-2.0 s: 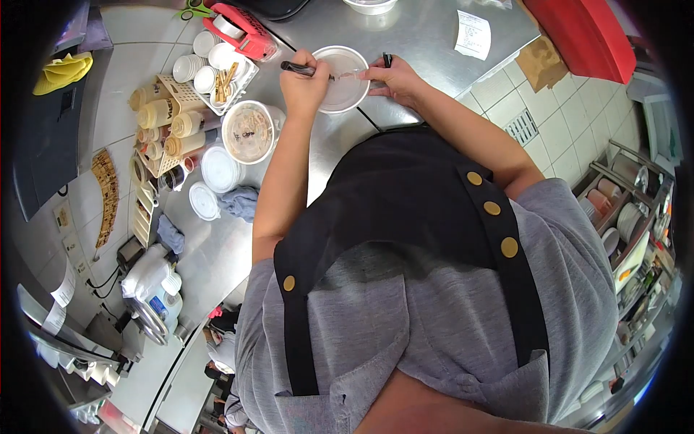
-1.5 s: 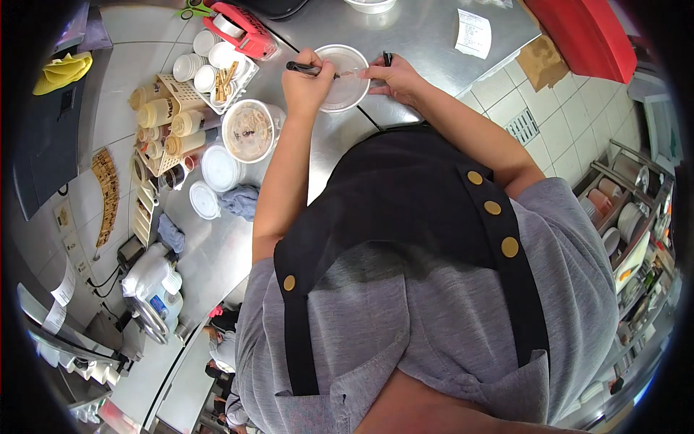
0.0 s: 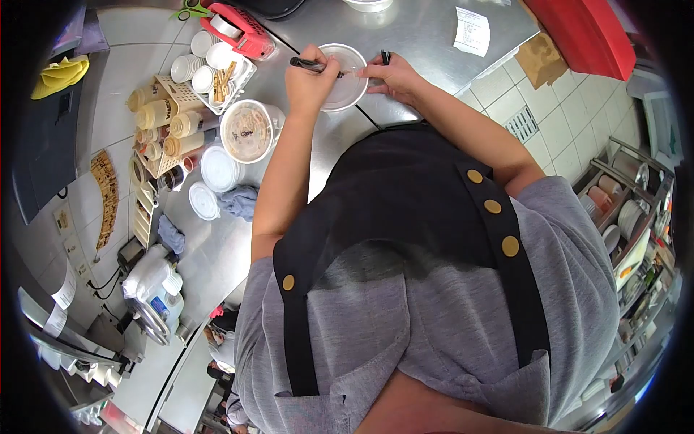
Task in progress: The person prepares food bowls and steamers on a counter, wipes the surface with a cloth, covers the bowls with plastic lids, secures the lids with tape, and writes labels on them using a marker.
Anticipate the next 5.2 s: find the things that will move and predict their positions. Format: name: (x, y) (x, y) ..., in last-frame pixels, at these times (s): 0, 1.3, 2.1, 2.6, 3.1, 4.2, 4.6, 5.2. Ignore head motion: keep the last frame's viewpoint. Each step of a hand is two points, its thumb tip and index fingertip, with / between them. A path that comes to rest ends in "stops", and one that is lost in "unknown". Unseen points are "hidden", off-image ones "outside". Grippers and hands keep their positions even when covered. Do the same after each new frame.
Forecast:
black marker: (313, 66) (284, 68) (304, 70) (310, 68) (313, 69) (321, 70) (324, 67) (330, 66)
black marker cap: (386, 58) (411, 57) (407, 68) stops
lidded bowl of pinkish food: (336, 77) (273, 66) stops
lidded bowl of grey-green food: (369, 3) (369, 38) (359, 77) stops
left hand: (335, 58)/(322, 68) (298, 59)/(290, 55) (326, 58)/(315, 70) (331, 57)/(321, 68) (333, 59)/(323, 72) (340, 60)/(328, 71) (349, 55)/(336, 68) (351, 58)/(339, 68)
right hand: (357, 73)/(370, 66) (383, 61)/(392, 60) (382, 78)/(394, 73) stops

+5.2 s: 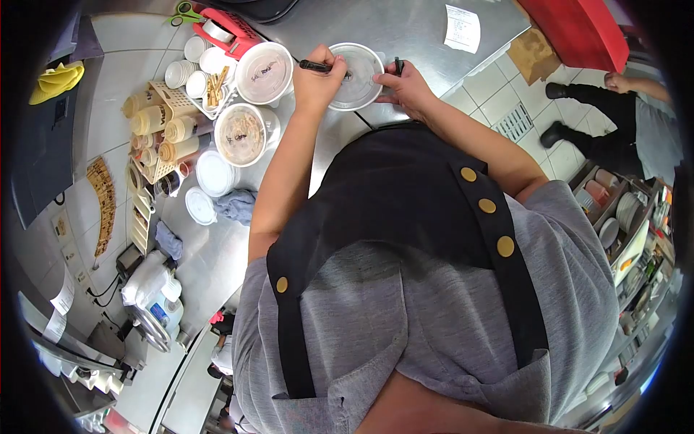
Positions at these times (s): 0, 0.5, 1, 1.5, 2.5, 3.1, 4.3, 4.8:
black marker: (321, 67) (326, 69) (323, 66) (333, 66) (337, 67) (327, 43) (300, 75) (245, 158)
black marker cap: (398, 66) (398, 66) (399, 67) (402, 66) (402, 66) (410, 53) (311, 47) (242, 123)
lidded bowl of grey-green food: (351, 77) (351, 77) (352, 76) (353, 76) (353, 76) (350, 76) (347, 74) (337, 53)
left hand: (342, 58)/(329, 69) (346, 61)/(332, 69) (349, 58)/(335, 68) (354, 59)/(339, 67) (360, 61)/(344, 67) (347, 30)/(342, 36) (316, 70)/(311, 64) (252, 148)/(246, 144)

